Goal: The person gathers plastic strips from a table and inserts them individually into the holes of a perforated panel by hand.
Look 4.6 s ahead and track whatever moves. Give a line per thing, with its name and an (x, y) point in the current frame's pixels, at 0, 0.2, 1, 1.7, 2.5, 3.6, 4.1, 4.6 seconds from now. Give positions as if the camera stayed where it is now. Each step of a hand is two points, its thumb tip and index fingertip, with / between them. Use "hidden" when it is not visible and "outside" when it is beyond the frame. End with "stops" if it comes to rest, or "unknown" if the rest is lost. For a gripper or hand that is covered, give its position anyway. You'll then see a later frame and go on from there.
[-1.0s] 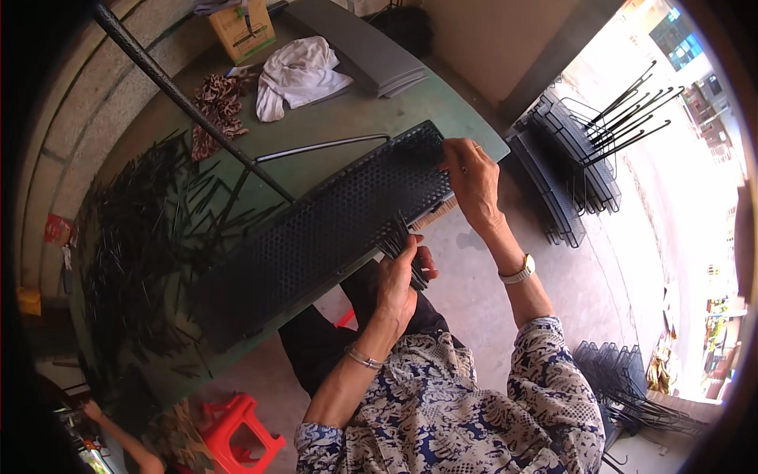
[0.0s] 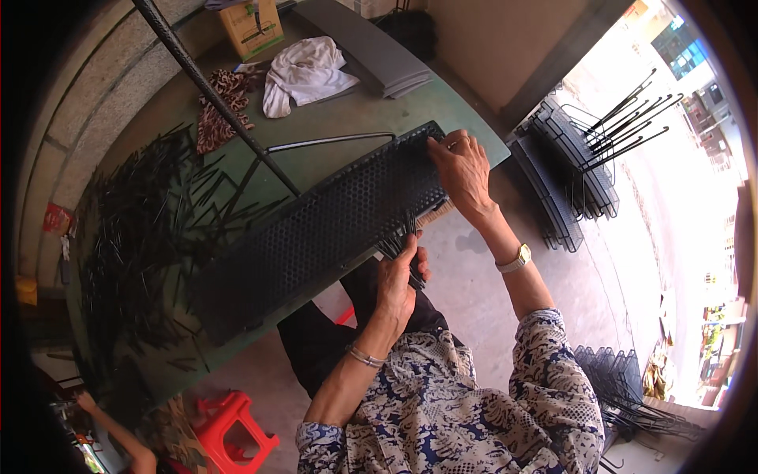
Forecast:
black plastic strip: hidden hidden (420, 224) (454, 164) (446, 148) (442, 150) hidden hidden
black plastic strip: hidden hidden hidden hidden hidden hidden (420, 223) (433, 212)
left hand: (412, 233)/(420, 236) (412, 234)/(421, 235) (420, 233)/(430, 243) (411, 232)/(418, 234) (417, 237)/(425, 239) (421, 237)/(429, 240) (426, 238)/(431, 239) (435, 230)/(436, 234)
right hand: (433, 153)/(432, 142) (429, 171)/(432, 158) (429, 212)/(432, 222) (461, 154)/(460, 149) (454, 147)/(453, 141) (447, 153)/(445, 143) (434, 226)/(429, 221) (443, 213)/(439, 213)

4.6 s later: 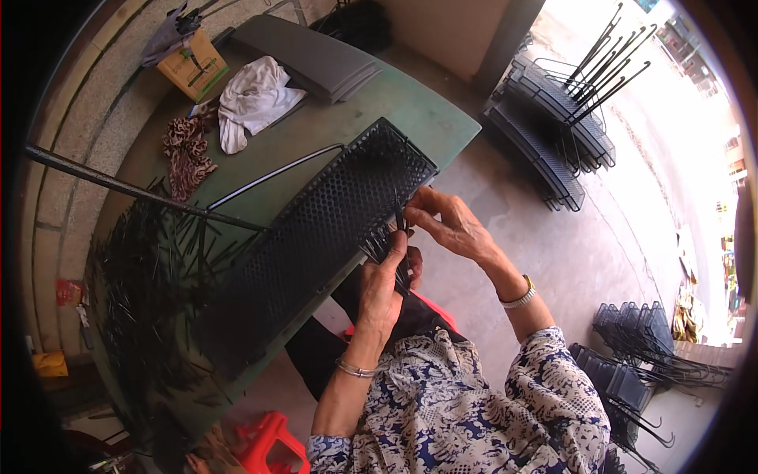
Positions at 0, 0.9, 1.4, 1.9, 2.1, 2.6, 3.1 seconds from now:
bundle of black plastic strips: (385, 251) (400, 250) (387, 250) (390, 247) (376, 257) (358, 237) (367, 249)
black plastic strip: (399, 214) (418, 216) (412, 236) (409, 235) (408, 205) (407, 205) (431, 154)
left hand: (403, 235)/(408, 236) (422, 246)/(426, 258) (402, 239)/(418, 251) (403, 241)/(416, 252) (382, 235)/(399, 247) (373, 217)/(385, 231) (371, 221)/(383, 224)
right hand: (409, 214)/(409, 213) (427, 175)/(426, 183) (415, 195)/(412, 203) (410, 210)/(413, 214) (427, 175)/(425, 181) (423, 164)/(423, 174) (442, 147)/(441, 151)

